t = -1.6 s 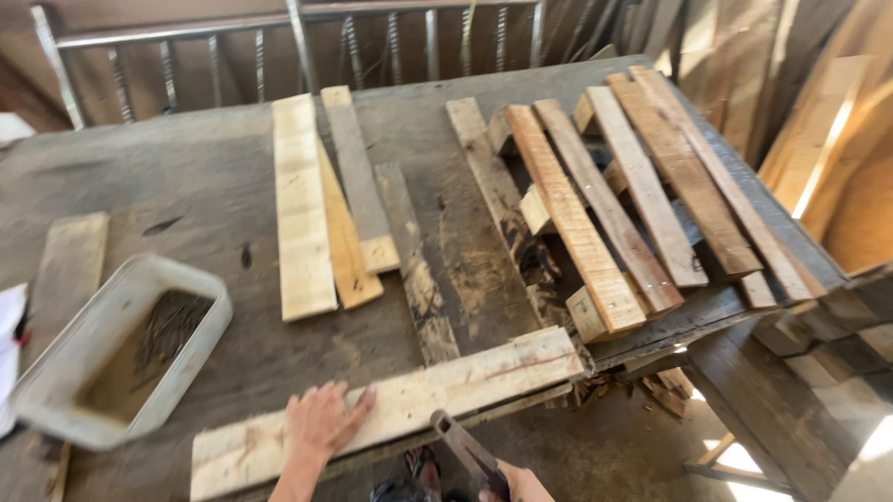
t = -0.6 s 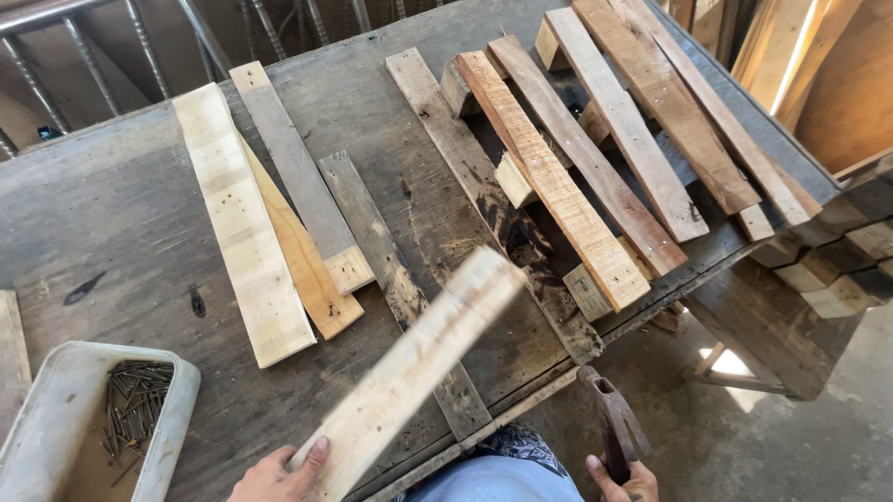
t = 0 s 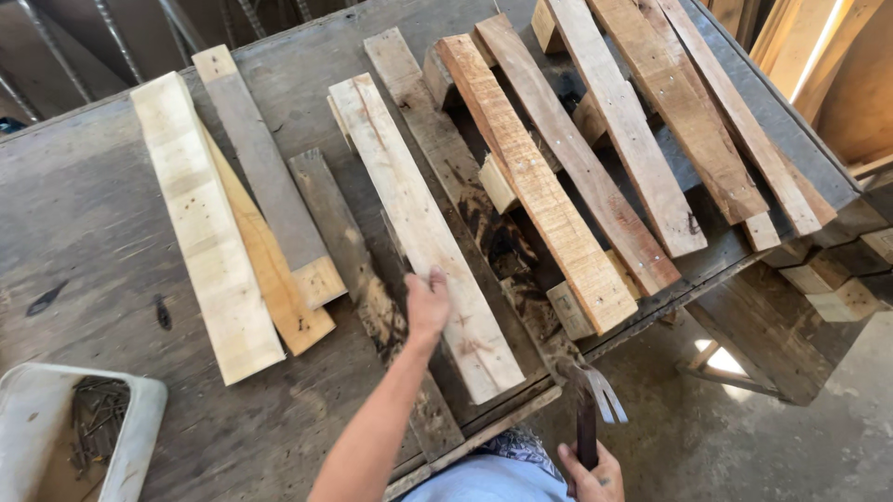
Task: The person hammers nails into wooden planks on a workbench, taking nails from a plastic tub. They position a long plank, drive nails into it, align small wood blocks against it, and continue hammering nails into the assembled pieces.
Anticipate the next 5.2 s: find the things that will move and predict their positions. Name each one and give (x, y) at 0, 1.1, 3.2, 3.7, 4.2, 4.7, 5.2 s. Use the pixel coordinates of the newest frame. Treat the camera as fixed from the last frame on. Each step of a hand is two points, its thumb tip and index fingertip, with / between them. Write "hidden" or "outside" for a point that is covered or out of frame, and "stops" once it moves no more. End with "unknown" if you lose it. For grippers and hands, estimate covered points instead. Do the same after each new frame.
claw hammer: (587, 411) (527, 326) hidden hidden hidden hidden hidden
whitish plank with blocks nailed on: (424, 237) (409, 163) stops
left hand: (434, 254)/(423, 269) (377, 355)/(371, 348) outside outside outside outside outside
right hand: (558, 438)/(567, 445) (528, 320)/(530, 319) unknown

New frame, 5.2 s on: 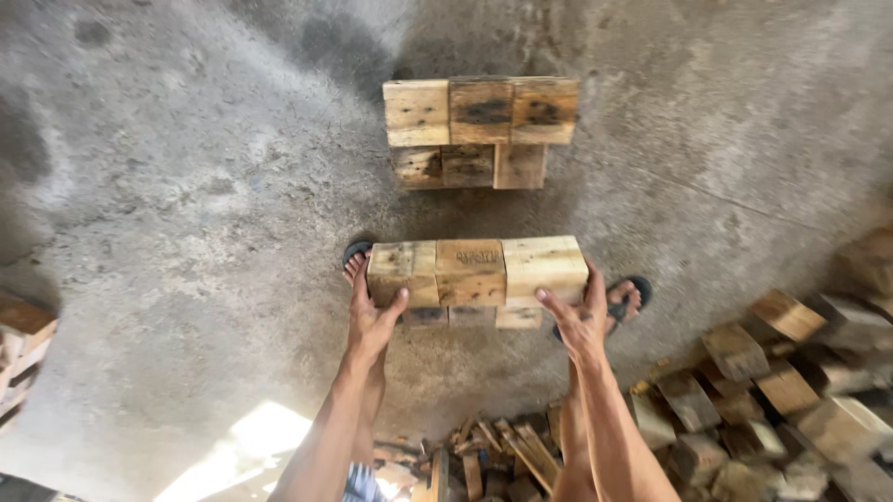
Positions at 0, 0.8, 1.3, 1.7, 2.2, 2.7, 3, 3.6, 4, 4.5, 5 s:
tan wood block: (403, 273) outside outside outside outside outside outside outside outside outside outside
orange-brown wood block: (470, 272) outside outside outside outside outside outside outside outside outside outside
pale wood block: (544, 269) outside outside outside hidden hidden hidden hidden hidden hidden hidden
left hand: (428, 256)/(371, 203) outside outside outside outside outside outside outside outside outside outside
right hand: (515, 258)/(572, 204) outside outside outside outside outside outside outside outside outside outside

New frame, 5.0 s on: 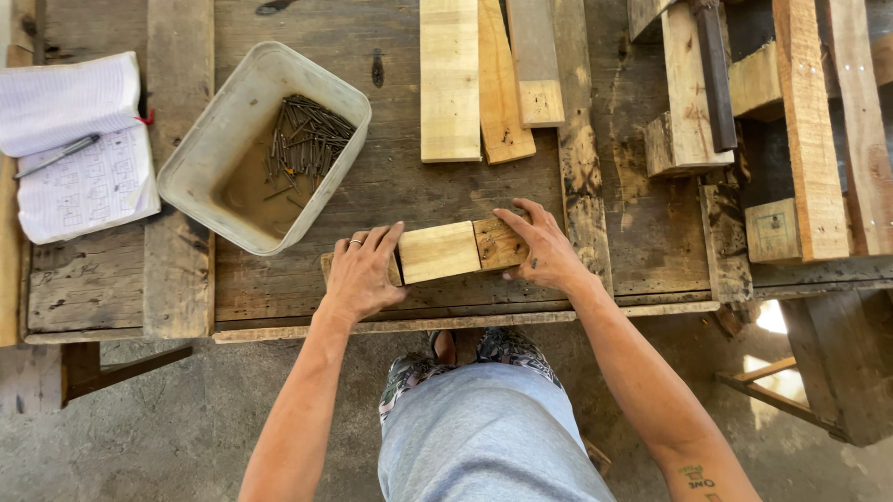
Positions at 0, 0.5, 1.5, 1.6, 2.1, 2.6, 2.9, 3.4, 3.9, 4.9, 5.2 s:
orange-brown wood block: (502, 241) (511, 240) (527, 222) (517, 238) (509, 241) (509, 241) (508, 240) (502, 235) (503, 234) (505, 242) (507, 242)
left hand: (403, 296)/(397, 221) (406, 296)/(401, 227) (409, 296)/(405, 225) (408, 296)/(405, 226) (404, 295)/(403, 231) (402, 295)/(404, 231) (401, 293)/(404, 231) (397, 298)/(398, 217) (436, 291)/(426, 219) (434, 243)/(427, 237) (421, 240)/(407, 205)
right hand: (510, 281)/(499, 210) (522, 279)/(533, 190) (542, 231)/(533, 198) (533, 240)/(519, 209) (527, 243)/(515, 210) (517, 281)/(509, 204) (530, 268)/(501, 213) (524, 262)/(498, 207) (516, 267)/(500, 208) stops

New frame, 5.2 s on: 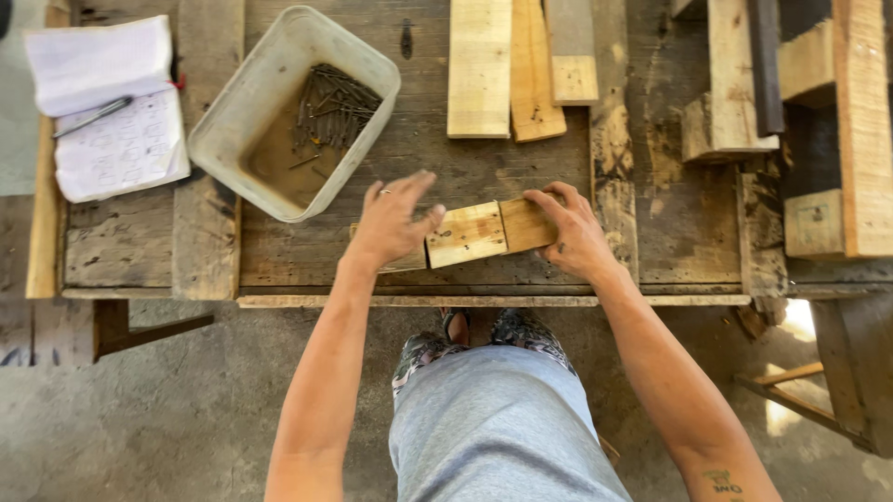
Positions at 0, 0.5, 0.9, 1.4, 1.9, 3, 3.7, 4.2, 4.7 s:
tan wood block: (392, 250) (396, 244) (378, 257) (395, 244) (401, 246) (404, 243) (386, 246) (441, 255) (467, 266)
orange-brown wood block: (530, 223) (529, 223) (530, 221) (529, 223) (527, 224) (534, 225) (574, 250) (654, 265) (709, 274)
left hand: (443, 216)/(431, 181) (413, 280)/(398, 214) (386, 266)/(376, 216) (389, 287)/(388, 219) (397, 292)/(394, 222) (431, 280)/(414, 216) (431, 279)/(422, 213) (466, 294)/(464, 232) (486, 305)/(484, 237)
right hand: (540, 254)/(527, 193) (541, 254)/(526, 194) (541, 256)/(528, 193) (540, 256)/(527, 194) (542, 251)/(526, 195) (559, 253)/(543, 186) (595, 275)/(615, 252) (668, 300)/(694, 237) (728, 311)/(737, 244)

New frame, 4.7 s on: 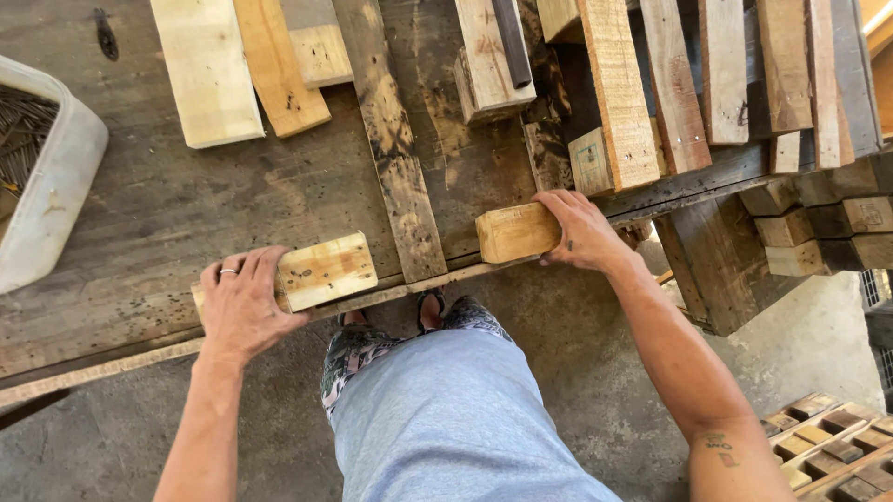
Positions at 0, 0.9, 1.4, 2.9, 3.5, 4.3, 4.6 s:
tan wood block: (237, 296) (231, 297) (243, 294) (211, 308) (197, 303) stops
left hand: (305, 318)/(281, 248) (296, 318)/(269, 249) (305, 316)/(277, 246) (200, 353)/(181, 274) (246, 180)/(180, 148) (257, 84)/(158, 8) (359, 35)/outside
right hand: (545, 262)/(537, 196) (561, 249)/(528, 195) (534, 226)/(536, 164) (489, 54)/(503, 2) (492, 47)/(506, 1) (490, 65)/(506, 1) (485, 69)/(505, 4)

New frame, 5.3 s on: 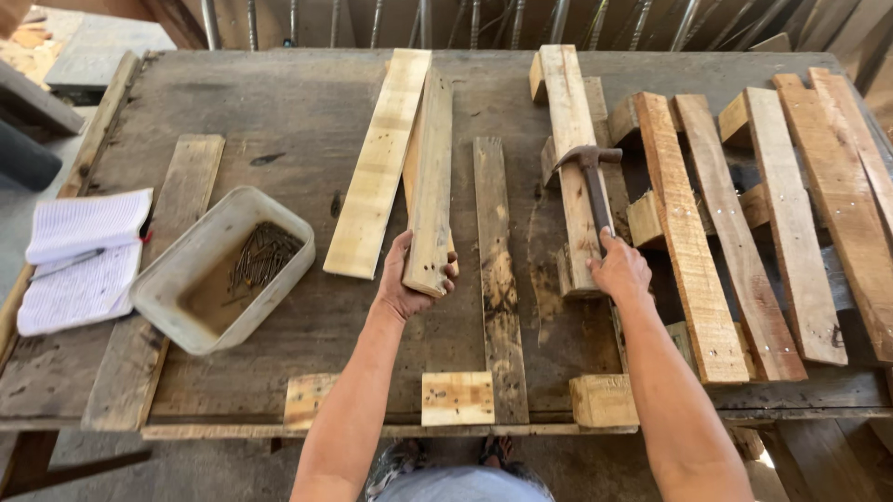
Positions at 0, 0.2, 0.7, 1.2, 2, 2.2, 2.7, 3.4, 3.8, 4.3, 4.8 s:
claw hammer: (594, 187) (594, 187) (594, 187) (594, 187) (594, 187) (594, 187) (594, 187) (575, 187) (561, 185) (602, 354) (866, 483)
grey plank with pale ends: (433, 181) (423, 218) (498, 407) (457, 418) (480, 412) (476, 411) (474, 424) (457, 402) stops
small bunch of nails: hidden hidden hidden hidden hidden hidden hidden hidden (266, 270) (248, 279) hidden
left hand: (412, 223)/(453, 232) (427, 297)/(427, 296) outside/(315, 433) (298, 472)/(319, 394) (282, 463)/(261, 387) (282, 459)/(256, 384) (278, 457)/(253, 375) (292, 269)/(288, 252) (280, 262)/(280, 261) (254, 274)/(260, 277) (194, 290)/(188, 278)
right hand: (583, 258)/(601, 219) (579, 260)/(599, 220) (708, 339)/(710, 320) (666, 411)/(671, 403) (674, 420)/(682, 409) (673, 420)/(680, 410) (672, 421)/(683, 415) (589, 245)/(615, 230) (573, 234)/(591, 224) (649, 333)/(664, 319) (761, 497)/(775, 494)

